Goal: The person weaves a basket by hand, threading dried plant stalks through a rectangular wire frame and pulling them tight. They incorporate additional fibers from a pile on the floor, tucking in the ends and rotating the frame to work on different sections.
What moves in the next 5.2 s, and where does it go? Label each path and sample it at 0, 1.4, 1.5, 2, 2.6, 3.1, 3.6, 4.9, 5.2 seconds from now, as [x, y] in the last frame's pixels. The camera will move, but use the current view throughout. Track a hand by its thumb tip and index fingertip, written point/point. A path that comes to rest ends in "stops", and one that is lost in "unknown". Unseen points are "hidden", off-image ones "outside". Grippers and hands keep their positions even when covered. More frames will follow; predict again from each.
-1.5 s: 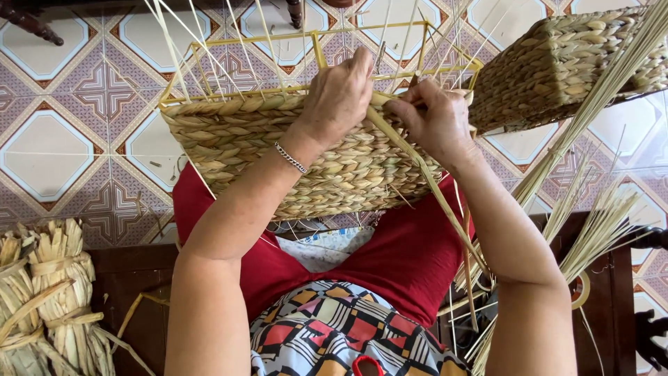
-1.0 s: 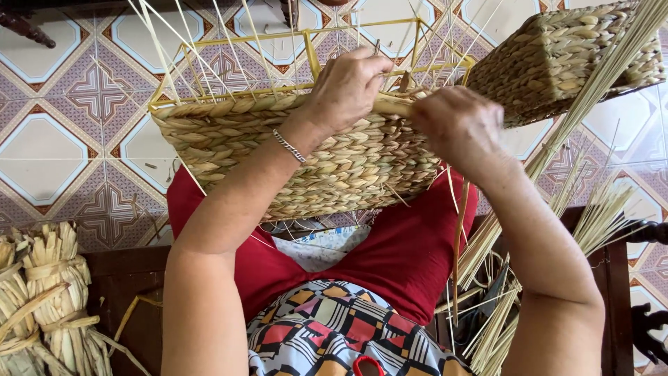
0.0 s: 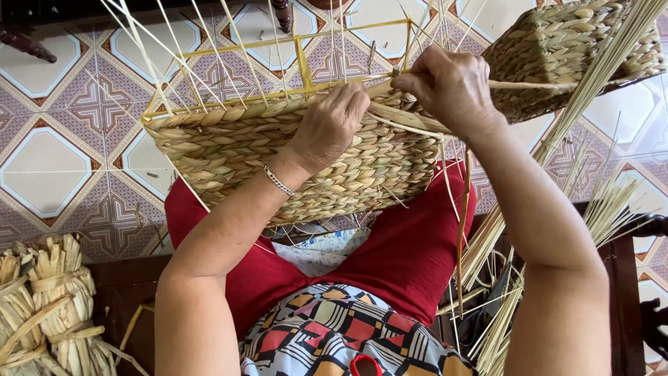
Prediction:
left hand: [365, 96]/[363, 92] [385, 113]/[403, 90] [392, 112]/[403, 102] [390, 91]/[393, 65] [386, 99]/[390, 66] [380, 79]/[374, 86] [387, 64]/[396, 52] [395, 84]/[411, 69] [406, 111]/[419, 56]
right hand: [396, 80]/[420, 75] [437, 65]/[445, 60] [437, 61]/[451, 55] [447, 73]/[454, 73] [455, 64]/[454, 68] [403, 85]/[428, 88] [412, 117]/[425, 100] [441, 61]/[469, 63] [451, 61]/[451, 76]

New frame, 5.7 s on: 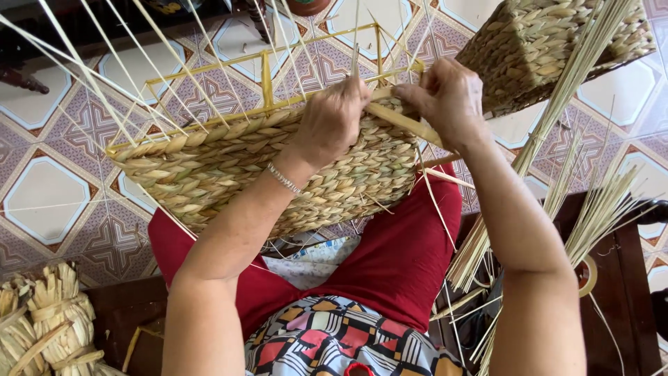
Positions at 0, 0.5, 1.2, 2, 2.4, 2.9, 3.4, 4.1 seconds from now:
unfinished woven basket on yellow wire frame: [274, 161] [279, 166] [288, 161] [286, 170] [292, 169] [289, 168] [281, 171] [276, 180]
long dried plant stalk: hidden hidden hidden hidden hidden hidden [135, 313] [417, 192]
left hand: [364, 86]/[363, 96] [178, 171]/[155, 168] [138, 171]/[144, 156] [126, 259]/[92, 250] [179, 326]/[165, 324] [170, 324]/[152, 344] [190, 331]/[187, 327] [377, 231]/[384, 221]
right hand: [403, 89]/[432, 92] [405, 88]/[420, 95] [413, 92]/[429, 103] [408, 100]/[421, 107] [410, 97]/[418, 105] [415, 97]/[418, 106] [407, 104]/[411, 105] [426, 158]/[414, 141]

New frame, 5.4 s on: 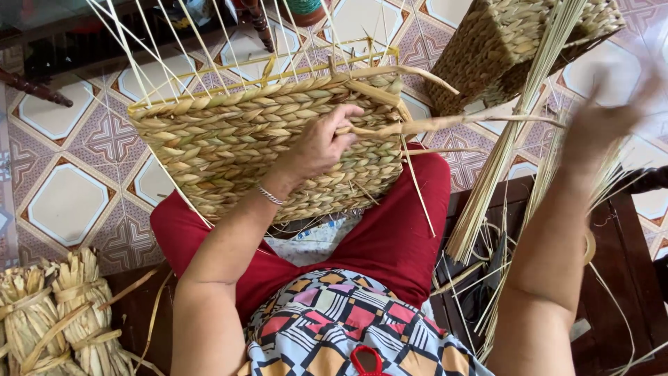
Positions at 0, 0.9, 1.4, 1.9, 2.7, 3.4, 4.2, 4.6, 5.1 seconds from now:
long dried plant stalk: [438, 123] [498, 100] [467, 82] [466, 70] [492, 97] [423, 138] [412, 138] [394, 94] [392, 54]
left hand: [352, 134]/[360, 118] [337, 96]/[338, 85] [348, 82]/[343, 83] [348, 66]/[343, 70] [355, 86]/[371, 73] [366, 68]/[365, 58] [357, 56]/[358, 24] [368, 62]/[379, 57] [388, 86]/[381, 75]
right hand: [598, 89]/[616, 83] [417, 84]/[420, 85] [367, 79]/[376, 78] [357, 81]/[368, 74] [396, 43]/[404, 43] [419, 51]/[438, 44] [396, 79]/[409, 72] [406, 98]/[410, 91] [412, 35]/[421, 37]

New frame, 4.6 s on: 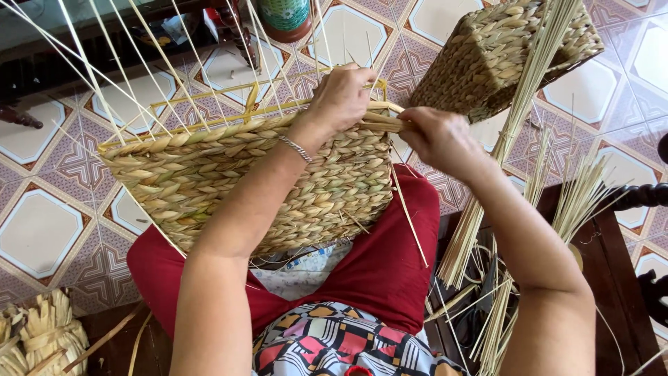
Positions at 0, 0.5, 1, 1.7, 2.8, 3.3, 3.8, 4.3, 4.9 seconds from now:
long dried plant stalk: [388, 124] [391, 84] [417, 81] [454, 128] [398, 129] [396, 152] [401, 155] [394, 140] [383, 128]
left hand: [361, 90]/[372, 85] [383, 118]/[375, 106] [375, 102]/[372, 96] [365, 86]/[358, 86] [369, 93]/[368, 85] [367, 118]/[366, 113] [369, 127]/[365, 121] [387, 103]/[378, 92] [360, 97]/[358, 95]
right hand: [401, 131]/[404, 123] [407, 69]/[415, 71] [422, 80]/[423, 76] [378, 104]/[398, 98] [387, 94]/[385, 90] [384, 94]/[391, 93] [381, 96]/[388, 92] [385, 99]/[382, 93] [398, 95]/[390, 74]

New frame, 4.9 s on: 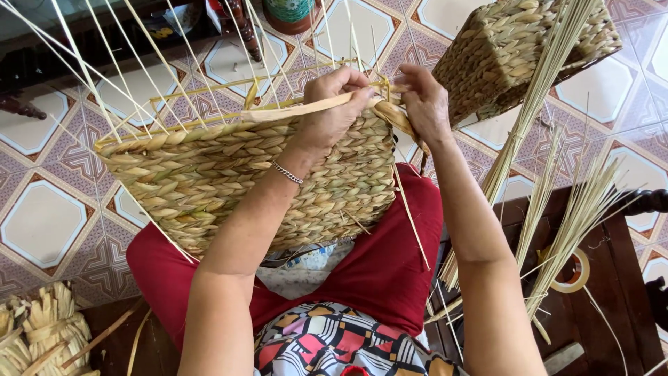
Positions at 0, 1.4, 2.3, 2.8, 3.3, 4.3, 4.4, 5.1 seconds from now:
long dried plant stalk: [399, 120] [413, 123] [413, 123] [445, 76] [436, 82] [393, 72] [391, 74] hidden
left hand: [372, 90]/[369, 88] [378, 90]/[385, 84] [377, 84]/[382, 87] [358, 87]/[369, 85] [356, 98]/[369, 98] [361, 85]/[366, 81] [360, 87]/[368, 79] [368, 93]/[381, 78]
right hand: [409, 90]/[402, 68] [585, 40]/[568, 30] [415, 110]/[415, 131] [404, 95]/[404, 89] [408, 92]/[402, 93] [385, 90]/[384, 93] [386, 89]/[384, 91] [387, 89]/[400, 93]

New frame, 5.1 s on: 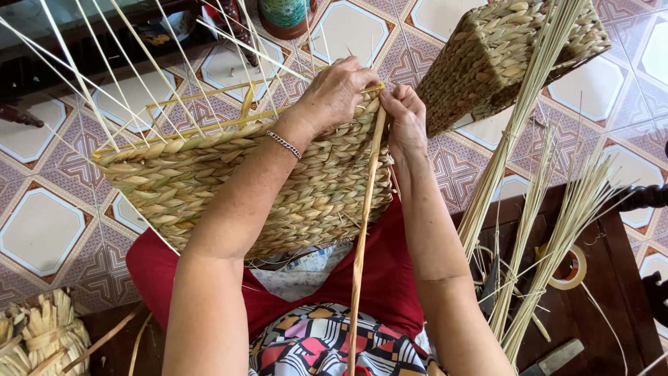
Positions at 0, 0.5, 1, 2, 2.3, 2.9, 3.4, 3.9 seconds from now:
long dried plant stalk: hidden hidden hidden hidden hidden hidden [387, 48] [235, 148]
left hand: [363, 97]/[375, 81] [370, 104]/[381, 93] [378, 92]/[379, 84] [363, 80]/[364, 77] [391, 92]/[388, 81] [383, 61]/[393, 38] [443, 69]/[453, 49] [237, 156]/[225, 156]
right hand: [382, 93]/[395, 96] [387, 91]/[393, 86] [395, 86]/[392, 82] [403, 93]/[396, 92] [391, 99]/[394, 89] [394, 96]/[395, 86] [391, 93]/[389, 90] [388, 91]/[392, 80]

